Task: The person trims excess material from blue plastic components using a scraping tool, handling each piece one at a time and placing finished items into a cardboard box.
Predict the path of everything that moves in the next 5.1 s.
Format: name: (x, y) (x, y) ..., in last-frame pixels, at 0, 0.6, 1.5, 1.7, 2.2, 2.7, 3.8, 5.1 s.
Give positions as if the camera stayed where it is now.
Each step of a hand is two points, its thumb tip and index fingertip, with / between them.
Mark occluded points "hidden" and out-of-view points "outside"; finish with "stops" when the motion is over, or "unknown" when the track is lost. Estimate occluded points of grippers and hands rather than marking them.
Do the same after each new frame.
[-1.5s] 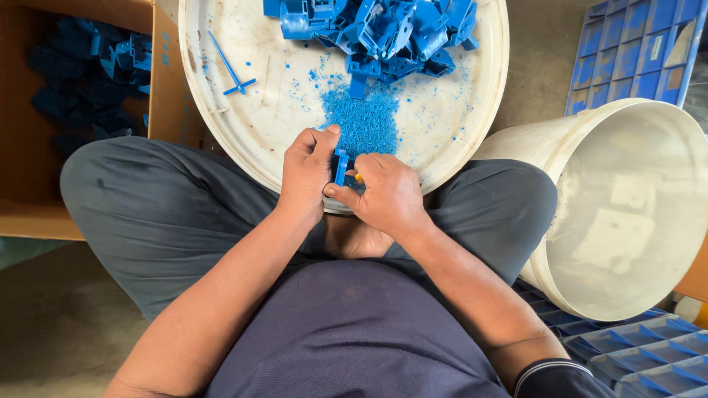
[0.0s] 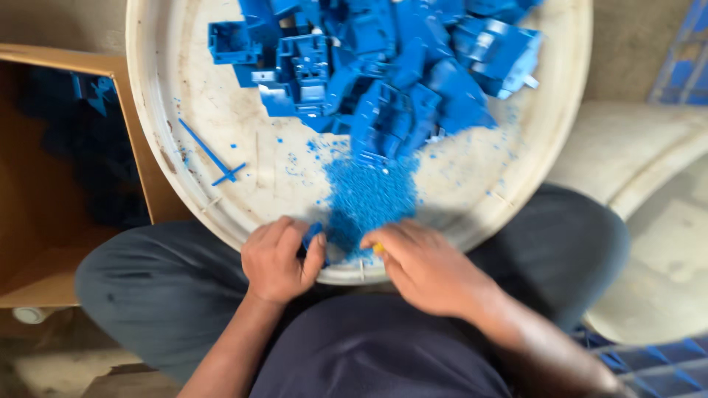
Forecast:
blue plastic component: (312, 235) (369, 264) (384, 290) (384, 284) (386, 282) (387, 283) (381, 270) (370, 276)
yellow utility knife: (378, 248) (416, 269) (426, 274) (417, 269) (417, 267) (410, 262) (412, 261) (387, 290)
left hand: (319, 236)/(307, 233) (352, 232)/(337, 250) (363, 268)/(385, 275) (362, 260)/(381, 268) (368, 257)/(382, 272) (371, 261)/(376, 276) (366, 266)/(368, 263) (353, 241)/(365, 252)
right hand: (385, 258)/(372, 247) (389, 288)/(392, 238) (384, 325)/(408, 259) (381, 332)/(410, 258) (379, 332)/(409, 258) (372, 317)/(415, 259) (377, 289)/(407, 262) (404, 296)/(389, 278)

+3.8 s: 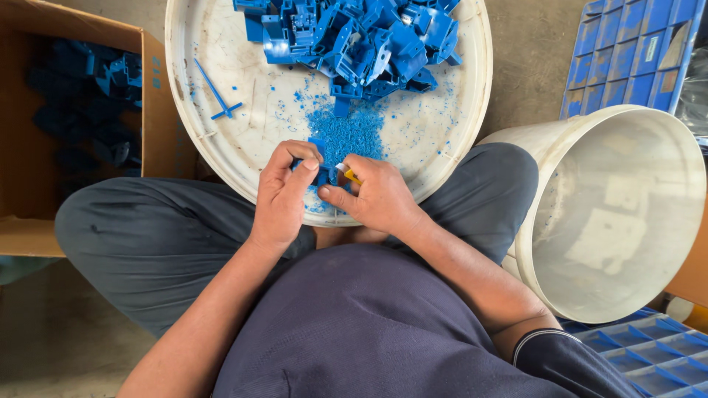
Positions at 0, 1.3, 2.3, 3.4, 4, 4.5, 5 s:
blue plastic component: (323, 168) (314, 183) (319, 188) (318, 186) (319, 190) (314, 184) (319, 181)
yellow utility knife: (351, 175) (328, 185) (330, 185) hidden hidden hidden (349, 176)
left hand: (310, 162)/(312, 161) (299, 139)/(311, 163) (314, 147)/(320, 161) (313, 148)/(318, 159) (318, 151)/(320, 164) (308, 143)/(312, 169) (314, 148)/(313, 168)
right hand: (320, 195)/(348, 183) (341, 179)/(331, 181) (331, 187)/(332, 184) (332, 186)/(332, 182) (329, 190)/(329, 182) (352, 161)/(341, 147) (320, 216)/(340, 174)

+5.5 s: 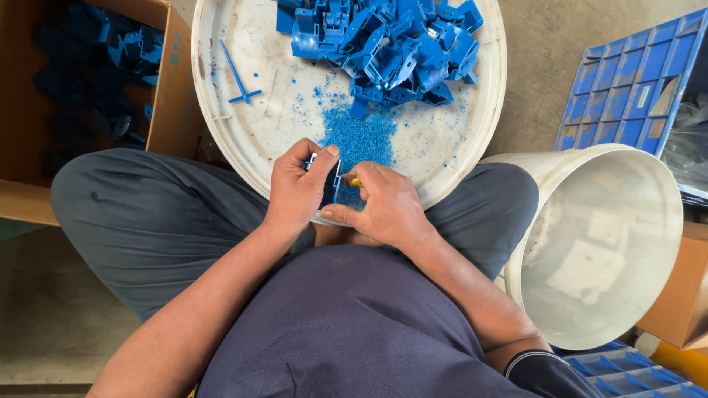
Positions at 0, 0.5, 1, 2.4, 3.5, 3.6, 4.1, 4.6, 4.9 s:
blue plastic component: (331, 181) (327, 184) (328, 185) (329, 179) (324, 167) (324, 167) (323, 176) stops
yellow utility knife: (355, 181) (349, 183) (346, 190) (346, 195) (353, 187) (352, 190) (350, 182) stops
left hand: (334, 150)/(326, 168) (331, 149)/(325, 167) (333, 147)/(325, 168) (329, 141)/(323, 164) (300, 140)/(304, 149) (300, 140)/(307, 150) (302, 133)/(309, 160) stops
right hand: (324, 217)/(351, 182) (319, 228)/(348, 186) (316, 218)/(348, 190) (317, 211)/(350, 196) (328, 189)/(354, 197) (327, 188)/(351, 199) (319, 204)/(347, 184) stops

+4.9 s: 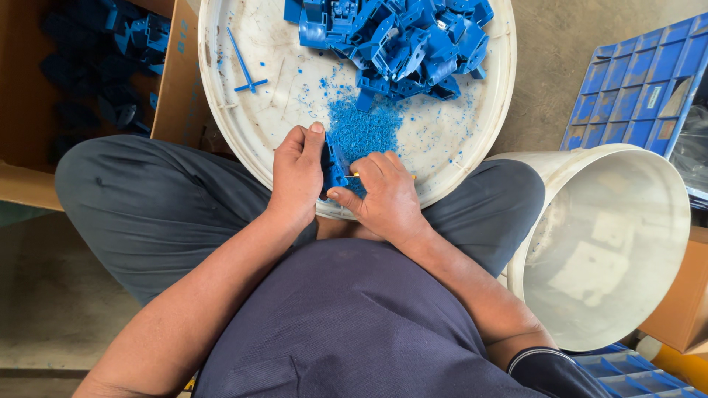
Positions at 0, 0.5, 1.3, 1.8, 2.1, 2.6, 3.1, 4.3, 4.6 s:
blue plastic component: (333, 167) (333, 169) (336, 166) (337, 172) (338, 172) (337, 171) (333, 166) (310, 115) (325, 116)
yellow utility knife: (356, 175) (352, 190) (362, 177) (357, 181) (358, 180) (356, 186) (360, 187) (380, 150) (337, 167)
left hand: (316, 125)/(323, 150) (322, 126)/(322, 152) (320, 128)/(322, 145) (326, 130)/(323, 147) (326, 129)/(324, 148) (325, 131)/(324, 148) (313, 129)/(322, 147) (296, 82)/(311, 96) (322, 82)/(317, 77)
right hand: (327, 195)/(354, 174) (326, 198)/(350, 199) (333, 196)/(357, 178) (329, 198)/(356, 182) (330, 196)/(358, 181) (330, 198)/(359, 190) (331, 202)/(361, 194) (369, 159)/(358, 138) (337, 177)/(319, 170)

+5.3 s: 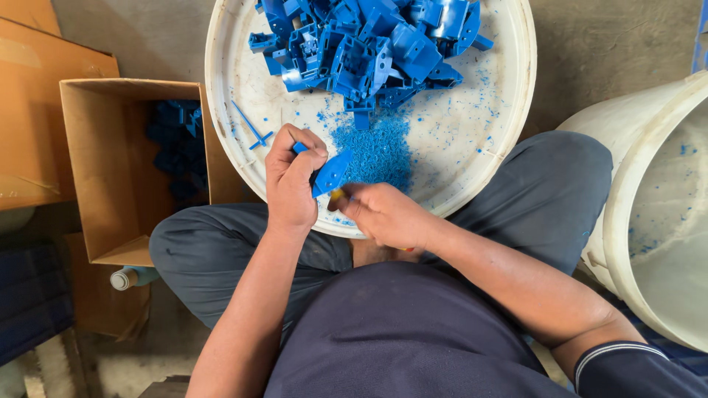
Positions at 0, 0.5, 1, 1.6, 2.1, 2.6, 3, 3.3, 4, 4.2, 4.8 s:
yellow utility knife: (336, 196) (335, 196) (345, 186) (344, 192) (346, 191) (373, 217) (352, 195) (347, 195) (361, 230) (351, 201) (347, 200)
right hand: (344, 206)/(330, 208) (341, 213)/(340, 198) (351, 202)/(347, 186) (347, 204)/(344, 191) (347, 204)/(351, 199) (346, 202)/(333, 218) (349, 199)/(334, 206) (346, 203)/(339, 204) (339, 223)/(330, 240) (350, 207)/(339, 215) (345, 207)/(338, 216)

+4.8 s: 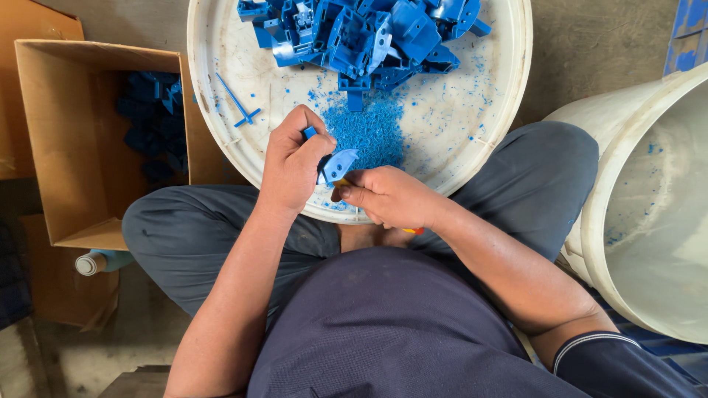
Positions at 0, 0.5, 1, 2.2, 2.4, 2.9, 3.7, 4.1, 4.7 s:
blue plastic component: (336, 166) (333, 163) (333, 163) (319, 153) (314, 156) (326, 162) (328, 162) (326, 160) (343, 145)
yellow utility knife: (344, 186) (372, 210) (342, 181) (365, 162) (349, 174) (351, 190) (344, 176) (342, 177) (392, 177)
left hand: (329, 141)/(321, 142) (324, 138)/(319, 140) (324, 138)/(318, 140) (305, 133)/(308, 122) (301, 130)/(299, 133) (313, 142)/(309, 147) (313, 143)/(309, 147) (309, 142)/(307, 144) (328, 125)/(327, 132)
right hand: (342, 192)/(334, 201) (343, 192)/(331, 215) (340, 191)/(332, 189) (358, 157)/(348, 169) (347, 183)/(337, 181) (340, 186)/(329, 202) (344, 185)/(345, 179) (343, 187)/(351, 184) (386, 189)/(381, 166)

